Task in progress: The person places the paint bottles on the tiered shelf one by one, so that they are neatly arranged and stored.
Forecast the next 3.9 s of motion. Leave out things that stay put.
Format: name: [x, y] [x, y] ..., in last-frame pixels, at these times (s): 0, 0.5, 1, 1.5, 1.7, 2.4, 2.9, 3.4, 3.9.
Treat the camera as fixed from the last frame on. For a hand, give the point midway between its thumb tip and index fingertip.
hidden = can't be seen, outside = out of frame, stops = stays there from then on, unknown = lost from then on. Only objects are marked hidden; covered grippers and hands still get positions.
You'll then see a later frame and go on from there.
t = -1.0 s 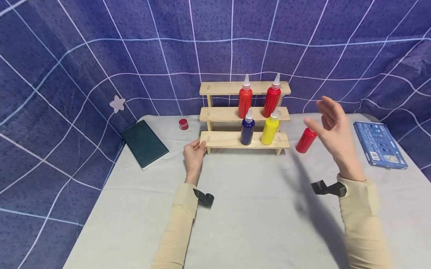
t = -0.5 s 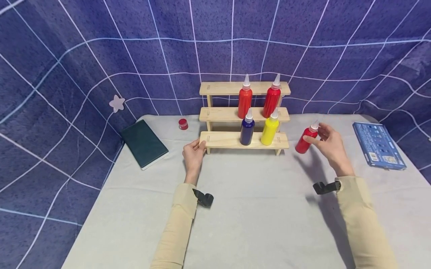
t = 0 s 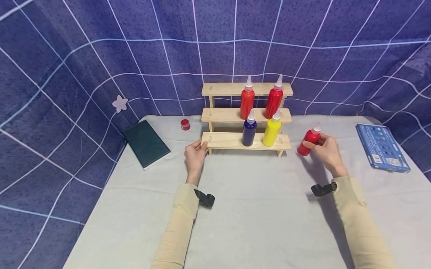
red paint bottle with white nozzle: [310, 140] [312, 144] [292, 146] [266, 150] [258, 149] [229, 138] [224, 131] stops
right hand: [301, 139] [304, 143] [285, 146] [257, 152] [248, 153] [221, 139] [216, 131] [215, 128] [215, 124]

